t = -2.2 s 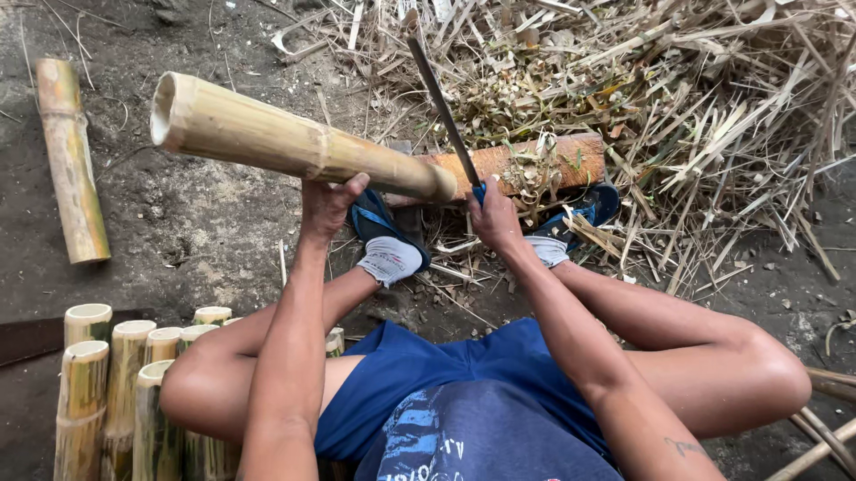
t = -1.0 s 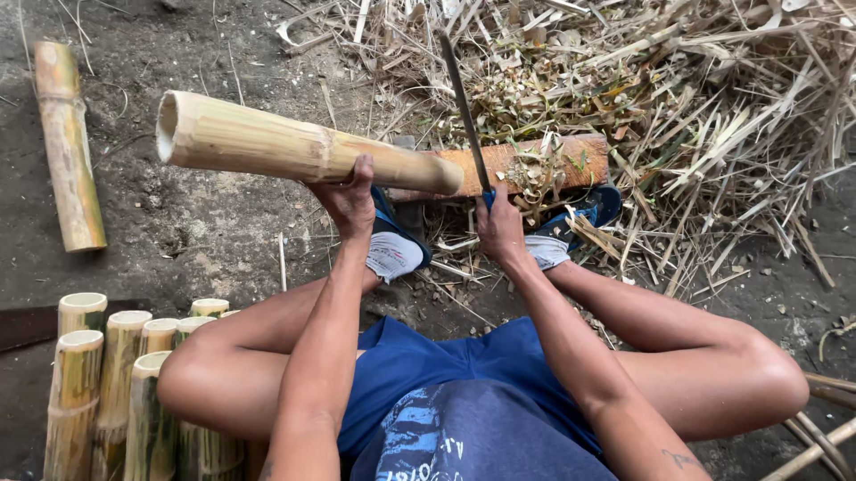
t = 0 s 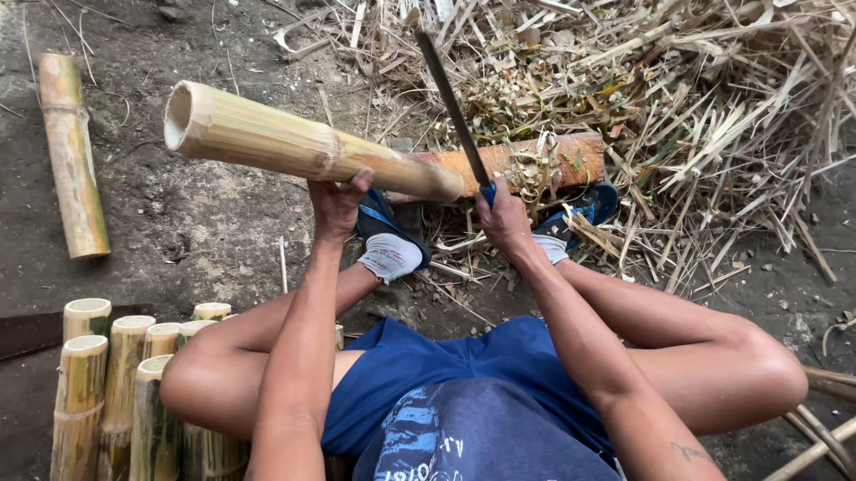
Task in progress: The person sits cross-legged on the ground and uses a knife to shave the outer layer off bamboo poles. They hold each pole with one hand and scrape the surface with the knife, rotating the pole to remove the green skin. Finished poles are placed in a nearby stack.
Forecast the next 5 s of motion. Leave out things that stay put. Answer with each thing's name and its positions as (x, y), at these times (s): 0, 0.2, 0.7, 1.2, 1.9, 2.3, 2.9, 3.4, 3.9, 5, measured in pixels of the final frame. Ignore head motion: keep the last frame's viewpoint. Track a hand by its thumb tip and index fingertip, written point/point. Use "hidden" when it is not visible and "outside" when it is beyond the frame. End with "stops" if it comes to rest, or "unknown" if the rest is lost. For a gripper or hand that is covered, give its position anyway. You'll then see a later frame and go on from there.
long knife with blue handle: (455, 114) (454, 127) (460, 135) (469, 144) (467, 105) (462, 158) (461, 106) (449, 118) (452, 102) (433, 132)
green-striped bamboo pole: (321, 150) (322, 146) (320, 142) (325, 144) (327, 137) (322, 143) (308, 140) (309, 143) (313, 138) (310, 132)
left hand: (372, 174)/(343, 146) (372, 172)/(345, 142) (372, 158)/(319, 136) (372, 156)/(319, 137) (377, 160)/(335, 133) (367, 162)/(310, 137) (344, 148)/(271, 135) (347, 151)/(267, 142) (350, 150)/(291, 127) (351, 136)/(275, 123)
right hand: (482, 198)/(493, 192) (477, 203)/(488, 196) (478, 206)/(489, 199) (484, 202)/(494, 201) (486, 194)/(496, 192) (480, 215)/(490, 212) (471, 197)/(483, 191) (467, 199)/(476, 194) (470, 192)/(482, 185) (458, 194)/(467, 190)

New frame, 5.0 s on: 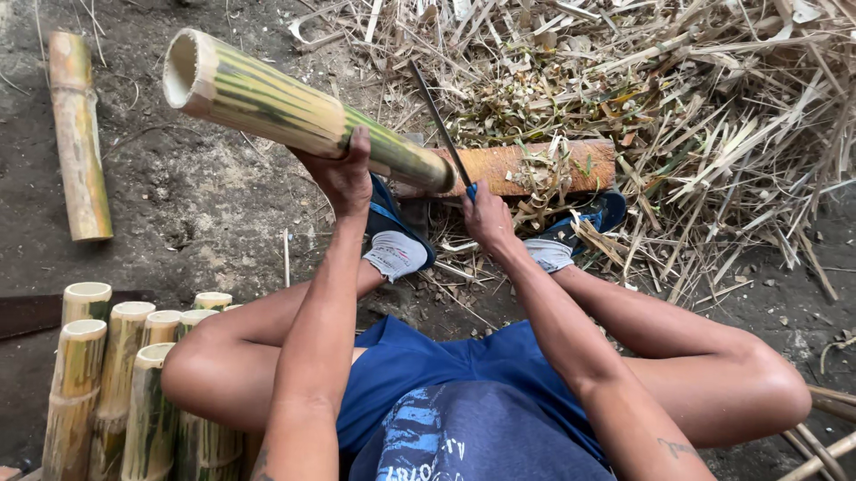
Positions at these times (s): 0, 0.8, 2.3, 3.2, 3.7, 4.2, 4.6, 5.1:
long knife with blue handle: (443, 131) (451, 113) (468, 95) (470, 117) (470, 139) (472, 154) (476, 99) (459, 111)
green-striped bamboo pole: (322, 126) (325, 127) (334, 126) (334, 132) (343, 136) (343, 123) (339, 123) (335, 121)
left hand: (363, 131)/(287, 115) (362, 141)/(297, 118) (376, 145)/(303, 117) (373, 148)/(307, 119) (378, 150)/(327, 119) (379, 153)/(316, 120) (379, 141)/(300, 113) (377, 146)/(318, 108)
right hand: (465, 194)/(475, 190) (468, 193)/(477, 193) (483, 187)/(492, 182) (482, 192)/(494, 188) (488, 195)/(499, 192) (484, 210)/(498, 207) (485, 193)/(497, 188) (480, 199)/(492, 196)

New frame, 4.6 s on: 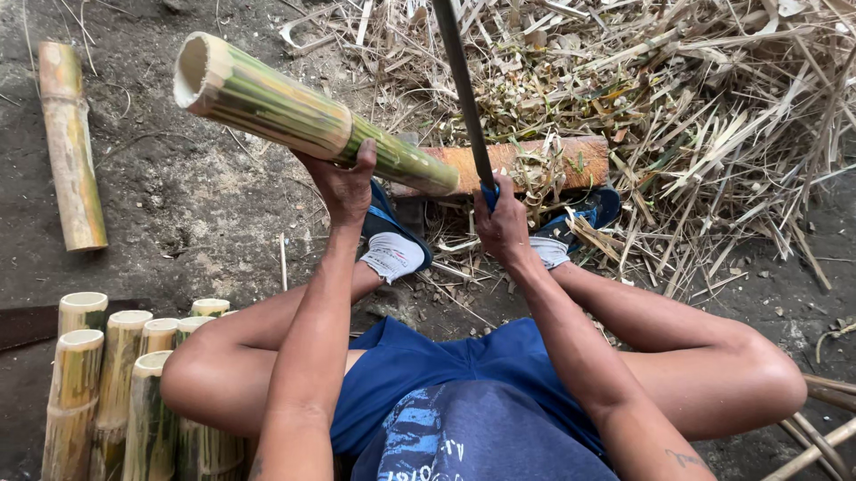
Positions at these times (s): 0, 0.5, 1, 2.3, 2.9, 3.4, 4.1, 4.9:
long knife with blue handle: (467, 102) (450, 114) (447, 150) (456, 101) (445, 143) (466, 152) (219, 152) (111, 316)
green-striped bamboo pole: (329, 130) (325, 128) (326, 126) (331, 136) (334, 138) (341, 160) (50, 345) (162, 480)
left hand: (370, 146)/(289, 121) (368, 151)/(308, 115) (381, 152)/(306, 121) (381, 162)/(360, 136) (385, 175)/(374, 145) (377, 198)/(375, 160) (115, 358)/outside (151, 376)/(118, 349)
right hand: (479, 195)/(490, 189) (473, 201)/(485, 198) (466, 211)/(478, 208) (473, 190)/(486, 188) (469, 201)/(482, 198) (481, 208)/(496, 206) (285, 198)/(297, 180) (208, 310)/(203, 271)

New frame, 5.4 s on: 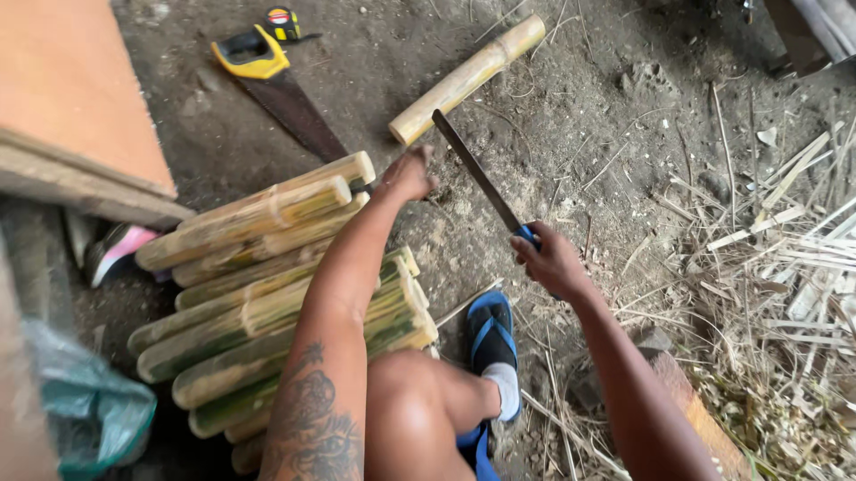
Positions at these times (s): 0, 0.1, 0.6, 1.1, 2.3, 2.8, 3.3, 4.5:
long knife with blue handle: (487, 184) (494, 171) (511, 185) (606, 238) outside (823, 385) (759, 374) outside
pale yellowish bamboo pole: (468, 80) (468, 80) (490, 96) (551, 121) (769, 362) (770, 358) (746, 335) (755, 335)
left hand: (436, 181)/(430, 150) (431, 163)/(421, 125) (448, 171)/(430, 137) (600, 88)/(573, 27) outside outside outside outside
right hand: (514, 242)/(517, 243) (516, 228)/(520, 230) (512, 224)/(517, 232) (594, 298)/(593, 302) outside (747, 451)/(753, 452) (695, 442)/(702, 443) (765, 445)/(774, 447)

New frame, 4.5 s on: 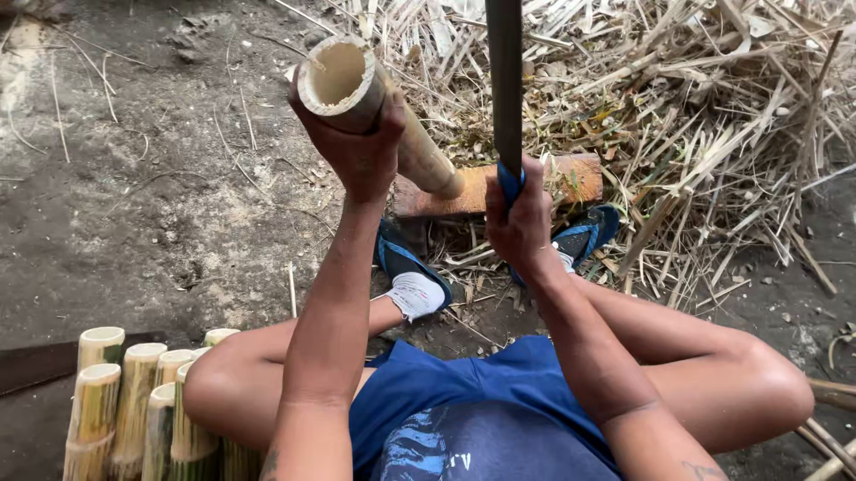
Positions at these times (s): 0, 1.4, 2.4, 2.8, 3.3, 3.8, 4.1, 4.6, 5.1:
long knife with blue handle: (507, 107) (423, 181) (411, 151) (468, 188) (352, 139) (415, 166) (438, 155) (432, 159) (460, 180)
pale yellowish bamboo pole: (401, 136) (368, 141) (368, 170) (348, 156) (365, 166) (353, 159) (351, 164) (359, 169) (352, 164)
left hand: (394, 98)/(310, 65) (331, 135)/(244, 90) (312, 210)/(270, 111) (274, 178)/(209, 119) (324, 190)/(258, 111) (305, 174)/(239, 123) (281, 169)/(235, 106) (277, 184)/(255, 106) (263, 181)/(208, 121)
right hand: (492, 184)/(505, 175) (452, 237)/(461, 231) (452, 232)/(460, 238) (479, 225)/(486, 250) (430, 227)/(436, 224) (436, 209)/(439, 214) (459, 205)/(463, 218) (454, 209)/(460, 224) (477, 227)/(482, 250)

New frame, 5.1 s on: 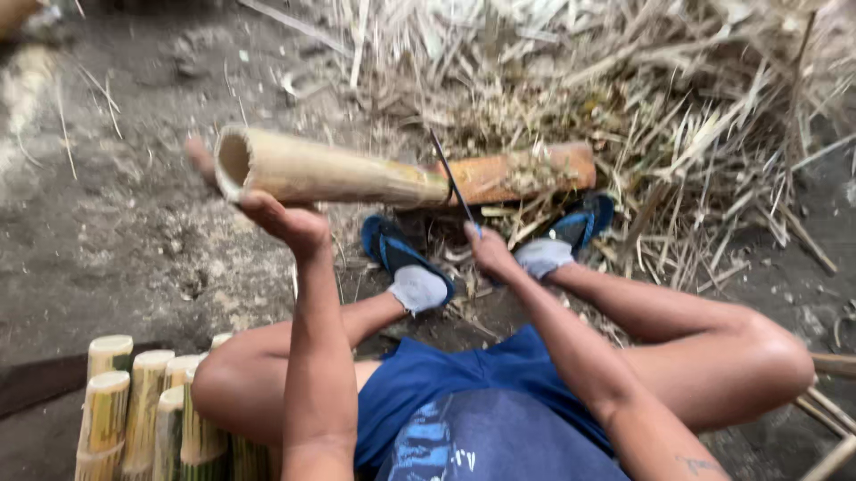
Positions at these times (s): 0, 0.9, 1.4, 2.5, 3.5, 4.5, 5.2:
long knife with blue handle: (452, 182) (368, 168) (371, 174) (436, 166) (388, 175) (441, 173) (372, 186)
left hand: (248, 195)/(195, 141) (268, 186)/(222, 135) (232, 188)/(237, 132) (269, 199)/(206, 138) (244, 190)/(224, 131) (272, 178)/(230, 134) (263, 190)/(232, 143)
right hand: (472, 227)/(478, 249) (417, 227)/(423, 222) (422, 234)/(431, 232) (455, 217)/(463, 228) (427, 220)/(433, 225) (443, 210)/(449, 233) (426, 238)/(436, 240)

